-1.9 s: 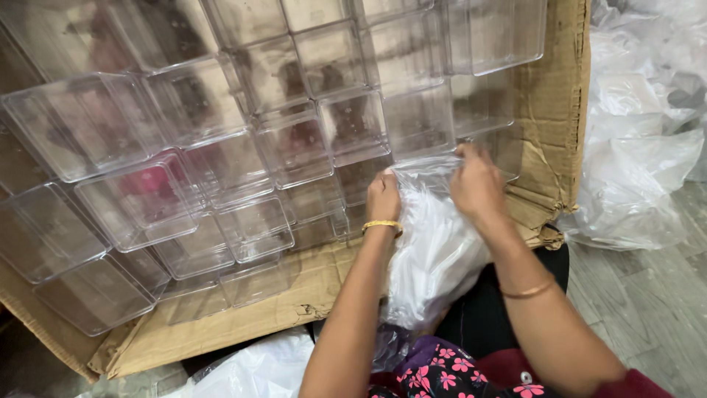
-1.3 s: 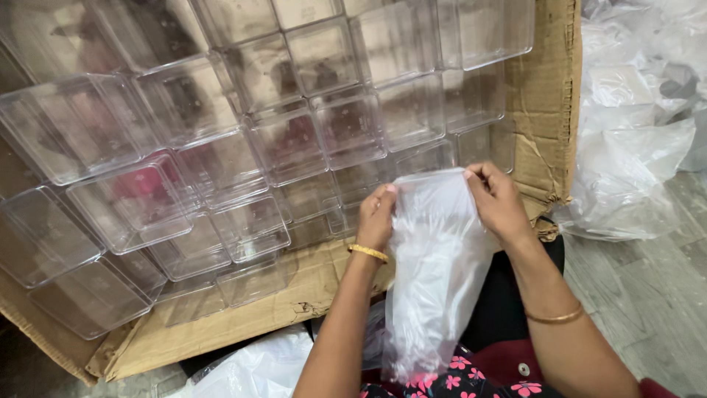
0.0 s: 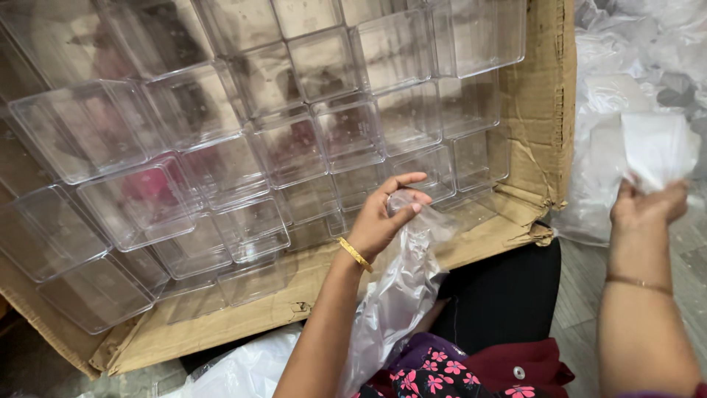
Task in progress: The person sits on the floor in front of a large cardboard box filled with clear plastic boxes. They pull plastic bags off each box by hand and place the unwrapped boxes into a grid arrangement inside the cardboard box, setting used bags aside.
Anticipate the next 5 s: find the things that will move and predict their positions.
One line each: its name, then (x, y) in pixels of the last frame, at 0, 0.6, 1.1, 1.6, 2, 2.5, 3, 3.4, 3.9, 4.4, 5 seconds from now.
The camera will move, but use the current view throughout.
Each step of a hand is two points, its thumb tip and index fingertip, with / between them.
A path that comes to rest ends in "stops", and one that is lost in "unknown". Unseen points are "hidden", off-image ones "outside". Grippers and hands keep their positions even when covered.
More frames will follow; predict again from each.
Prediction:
clear plastic bag: (400, 271) (392, 261) (424, 233) (427, 230) (435, 256) (454, 308) (670, 82) hidden hidden hidden hidden
clear plastic bag: hidden hidden hidden hidden hidden hidden (425, 280) (432, 267) (429, 288) (377, 213) (363, 235)
clear plastic box: (422, 175) (422, 175) (422, 175) (417, 171) (436, 224) (469, 308) (676, 79) hidden hidden hidden hidden
clear plastic box: (348, 133) (348, 133) (348, 133) (348, 133) (348, 133) (348, 133) (348, 133) (348, 133) (348, 133) (348, 133) (362, 170)
left hand: (421, 208)/(423, 178) (403, 199)/(410, 193) (389, 190)/(383, 199) (380, 167)/(379, 180) (396, 196)/(401, 203) (447, 199)/(441, 214) (442, 208)/(451, 200) (427, 210)/(435, 193) (393, 226)/(404, 239) (326, 169)/(324, 158) (325, 155)/(331, 147)
right hand: (696, 171)/(674, 148) (421, 205)/(413, 199) (515, 191)/(495, 188) (459, 166)/(451, 155) (469, 206)/(458, 201) (470, 240)/(443, 238) outside (450, 218)/(446, 193) (467, 236)/(457, 248) (412, 152)/(409, 146) (401, 154)/(397, 148)

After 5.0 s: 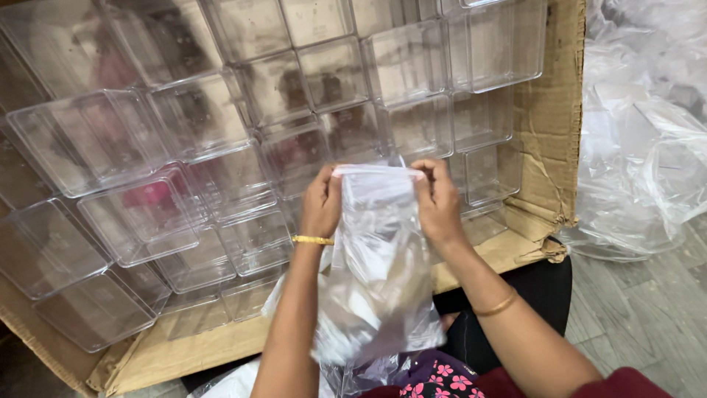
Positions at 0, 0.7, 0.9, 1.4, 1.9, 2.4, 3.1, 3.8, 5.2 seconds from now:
clear plastic bag: (376, 254) (358, 224) (411, 288) (634, 118) hidden hidden hidden hidden hidden
clear plastic bag: hidden hidden hidden (401, 263) (398, 250) (387, 236) (342, 281) (312, 191) (341, 237)
clear plastic box: (373, 186) (386, 217) (434, 305) (634, 112) hidden hidden hidden hidden hidden
clear plastic box: (294, 158) (294, 158) (294, 158) (294, 158) (294, 158) (294, 158) (294, 158) (297, 153) (346, 220)
left hand: (338, 171)/(344, 163) (333, 159)/(333, 155) (410, 172)/(408, 178) (412, 192)/(430, 194) (384, 177)/(399, 182) (375, 216)/(385, 219) (285, 219)/(299, 240) (253, 167)/(259, 142) (308, 181)/(323, 179)
right hand: (416, 172)/(411, 165) (401, 177)/(373, 183) (464, 225)/(429, 227) (688, 131)/(673, 132) (393, 245)/(408, 176) (410, 205)/(408, 198) (374, 268)/(362, 266) (332, 136)/(307, 118) (383, 209)/(362, 176)

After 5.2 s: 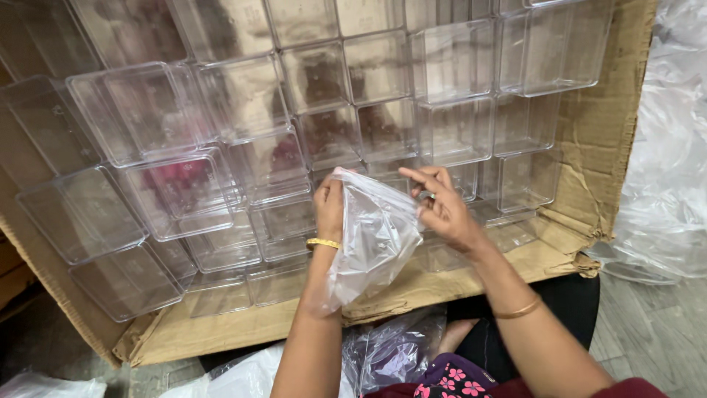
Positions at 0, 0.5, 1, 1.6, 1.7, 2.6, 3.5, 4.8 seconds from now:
clear plastic bag: (370, 232) (391, 232) (407, 296) (676, 196) (694, 170) hidden hidden hidden
clear plastic box: (373, 216) (394, 224) (410, 317) (690, 186) (703, 162) hidden hidden hidden
pile of bagged plastic boxes: (668, 155) (668, 155) (668, 155) (668, 155) (668, 155) outside outside (697, 100)
left hand: (339, 174)/(353, 173) (355, 190)/(355, 189) (398, 195)/(403, 204) (405, 244)/(407, 241) (406, 244)/(408, 240) (667, 223)/(610, 193) (657, 140)/(598, 112) (624, 225)/(646, 215)
right hand: (418, 209)/(401, 175) (426, 204)/(417, 189) (409, 250)/(388, 253) outside outside (689, 203)/(648, 188) (684, 157)/(630, 150) (581, 179)/(582, 167)

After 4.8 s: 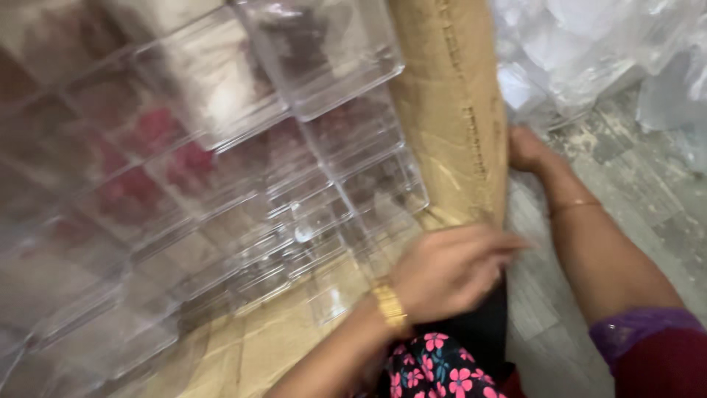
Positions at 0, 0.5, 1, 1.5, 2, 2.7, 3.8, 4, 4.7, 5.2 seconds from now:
clear plastic box: hidden (337, 288) (318, 302) (239, 304) (206, 280) (226, 331) (225, 320) (230, 318) (222, 340) (240, 334)
clear plastic box: hidden hidden hidden (271, 316) (282, 290) (187, 386) outside (194, 389) (213, 378) (220, 369)
left hand: (484, 270)/(507, 253) (258, 318)/(247, 293) (224, 308)/(226, 291) (202, 342)/(178, 288) (130, 336)/(160, 294) (172, 357)/(199, 324) (163, 337)/(215, 292) (174, 336)/(215, 293) (184, 339)/(225, 298) (219, 349)/(209, 291)
right hand: (483, 149)/(483, 131) (502, 177)/(503, 169) (272, 347)/(282, 330) (215, 332)/(196, 312) (264, 315)/(252, 296) (238, 374)/(218, 349) outside/(173, 315) outside/(187, 313) outside/(197, 320) (263, 383)/(217, 316)

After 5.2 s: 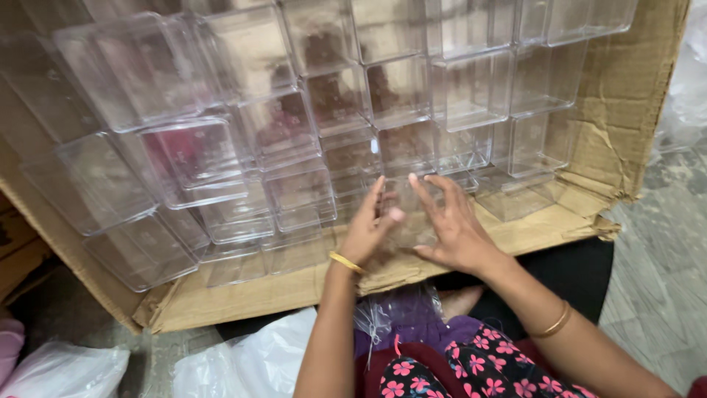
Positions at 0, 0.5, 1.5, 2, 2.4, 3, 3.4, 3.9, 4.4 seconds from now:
clear plastic box: (395, 216) (401, 202) (375, 211) (378, 209) (365, 219) (365, 219) hidden hidden hidden
clear plastic box: (409, 216) (400, 223) (382, 226) hidden hidden hidden hidden hidden hidden
clear plastic box: (516, 196) (516, 196) (516, 196) (516, 196) (507, 205) (493, 200) (402, 199) (361, 186) (377, 209)
clear plastic box: hidden hidden hidden hidden hidden hidden hidden (423, 208) (418, 189)
left hand: (395, 210)/(379, 177) (380, 193)/(366, 171) (399, 205)/(394, 178) (395, 205)/(399, 189) (393, 204)/(397, 191) (391, 205)/(406, 210) (374, 204)/(377, 173) (313, 192)/(336, 158) (332, 188)/(372, 175)
right hand: (413, 253)/(415, 177) (414, 210)/(417, 173) (379, 226)/(369, 201) (443, 198)/(441, 185) (479, 210)/(491, 193) (496, 222)/(500, 206) (417, 221)/(410, 212) (412, 241)/(404, 227) (446, 185)/(439, 151)

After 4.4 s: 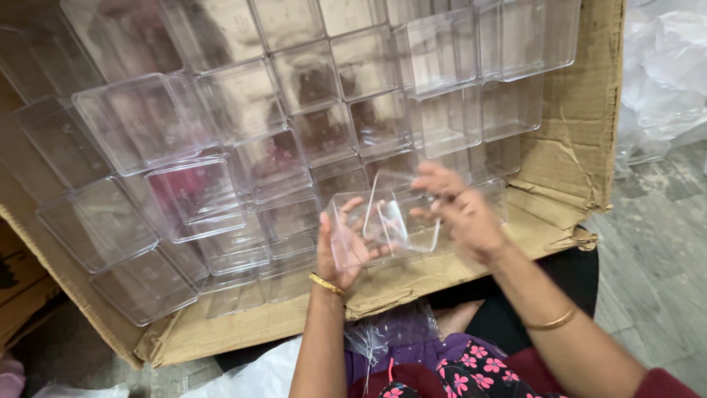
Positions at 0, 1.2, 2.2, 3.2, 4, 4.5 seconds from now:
clear plastic box: (362, 230) (371, 241) (382, 240) (393, 241) (376, 246) (371, 253)
clear plastic box: (403, 210) (404, 238) (396, 245) (396, 255) (379, 255) (374, 261)
left hand: (322, 214)/(361, 200) (357, 218)/(383, 212) (381, 237)/(364, 199) (369, 227)/(361, 214) (358, 225)/(342, 207) (352, 222)/(336, 207)
right hand: (428, 205)/(419, 173) (409, 283)/(388, 198) (401, 276)/(391, 209) (402, 268)/(398, 217) (390, 272)/(390, 240) (397, 267)/(391, 243)

